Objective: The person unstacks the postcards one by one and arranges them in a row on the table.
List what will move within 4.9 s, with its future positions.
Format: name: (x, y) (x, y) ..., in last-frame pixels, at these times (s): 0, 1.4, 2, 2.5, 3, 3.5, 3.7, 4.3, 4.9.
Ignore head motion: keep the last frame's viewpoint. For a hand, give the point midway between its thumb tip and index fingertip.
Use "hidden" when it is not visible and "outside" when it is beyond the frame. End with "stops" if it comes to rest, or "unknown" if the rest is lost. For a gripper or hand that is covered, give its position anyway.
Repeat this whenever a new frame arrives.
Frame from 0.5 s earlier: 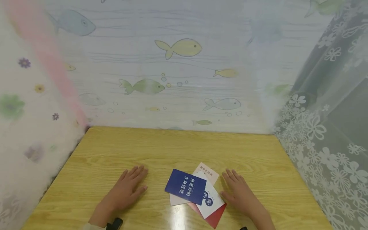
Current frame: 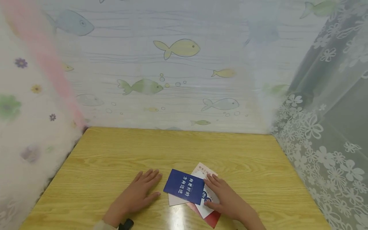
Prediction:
dark blue postcard with white text: (184, 187) (183, 188) (183, 189) (182, 189) (183, 188) (183, 185) (184, 181) (186, 174) (188, 163)
left hand: (160, 182) (168, 184) (166, 187) (165, 187) (165, 187) (166, 184) (167, 182) (169, 173) (172, 162)
right hand: (203, 191) (200, 190) (199, 191) (199, 192) (199, 190) (200, 185) (200, 182) (202, 174) (202, 163)

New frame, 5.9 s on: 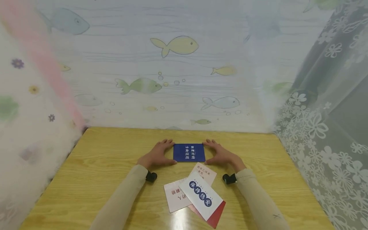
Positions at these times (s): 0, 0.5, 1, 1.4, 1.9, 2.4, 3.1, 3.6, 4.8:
white postcard with blue circles: (200, 195) (200, 195) (200, 195) (200, 195) (200, 195) (200, 195) (199, 196) (195, 192) (188, 190)
left hand: (174, 152) (174, 147) (175, 145) (175, 144) (174, 144) (169, 152) (184, 186) (179, 189) (173, 187)
right hand: (202, 152) (201, 149) (201, 147) (201, 145) (202, 145) (206, 154) (205, 198) (204, 193) (202, 191)

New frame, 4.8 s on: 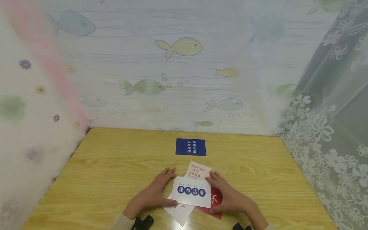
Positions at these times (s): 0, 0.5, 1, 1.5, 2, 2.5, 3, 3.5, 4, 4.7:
white postcard with blue circles: (191, 192) (191, 190) (191, 190) (190, 189) (188, 185) (186, 181) (185, 181) (182, 181) (177, 173) (165, 154)
left hand: (176, 188) (176, 187) (176, 187) (176, 186) (173, 186) (170, 182) (167, 182) (164, 181) (160, 173) (149, 154)
right hand: (205, 193) (206, 191) (205, 192) (206, 190) (203, 185) (201, 182) (200, 181) (198, 181) (193, 174) (179, 153)

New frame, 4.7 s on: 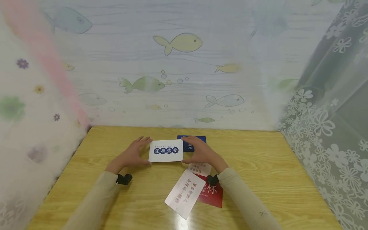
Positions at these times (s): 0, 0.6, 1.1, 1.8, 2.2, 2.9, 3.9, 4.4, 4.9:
white postcard with blue circles: (166, 151) (161, 143) stops
pale pink postcard with two lines of red text: (186, 193) (186, 193) (186, 193) (186, 193) (186, 193) (186, 193) (196, 204) stops
left hand: (150, 152) (147, 143) (148, 143) (148, 142) (148, 142) (155, 162) (177, 205) (178, 208) (178, 204)
right hand: (180, 150) (174, 143) (174, 143) (174, 142) (174, 142) (183, 162) (201, 195) (201, 196) (205, 195)

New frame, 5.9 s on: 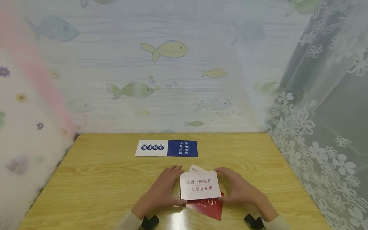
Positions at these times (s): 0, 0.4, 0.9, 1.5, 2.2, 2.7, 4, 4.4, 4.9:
pale pink postcard with two lines of red text: (200, 185) (209, 168) (212, 154) (212, 150) (212, 148) stops
left hand: (184, 186) (194, 168) (199, 153) (200, 149) (199, 148) stops
right hand: (215, 184) (222, 169) (224, 155) (224, 150) (223, 148) stops

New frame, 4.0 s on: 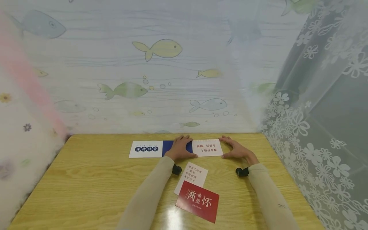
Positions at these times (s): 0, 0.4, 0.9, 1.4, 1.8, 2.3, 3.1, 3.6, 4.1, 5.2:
red postcard with white characters: (197, 201) (197, 201) (197, 201) (197, 201) (197, 201) (197, 201) (197, 201) (194, 204) (192, 204) (189, 212)

